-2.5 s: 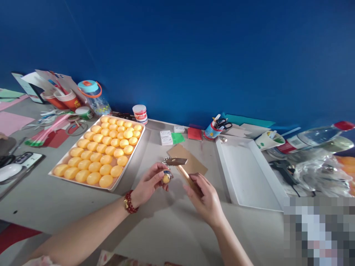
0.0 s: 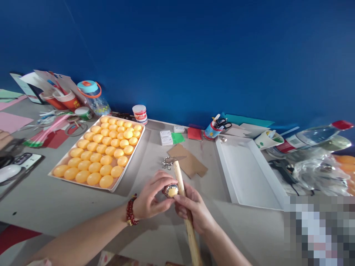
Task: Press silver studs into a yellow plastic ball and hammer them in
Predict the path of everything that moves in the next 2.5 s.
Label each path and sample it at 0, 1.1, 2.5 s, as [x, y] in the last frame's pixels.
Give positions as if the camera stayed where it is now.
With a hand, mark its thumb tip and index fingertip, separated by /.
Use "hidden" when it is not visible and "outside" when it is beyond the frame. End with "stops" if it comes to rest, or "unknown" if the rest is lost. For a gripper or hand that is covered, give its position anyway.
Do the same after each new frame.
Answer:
yellow ball with silver studs: [171, 191] [157, 169] [169, 181]
wooden-handled hammer: [184, 198] [208, 185] [210, 187]
left hand: [172, 199]/[179, 184] [159, 170]/[161, 165] [170, 184]/[173, 176]
right hand: [175, 195]/[174, 190] [191, 175]/[187, 174] [182, 178]/[181, 180]

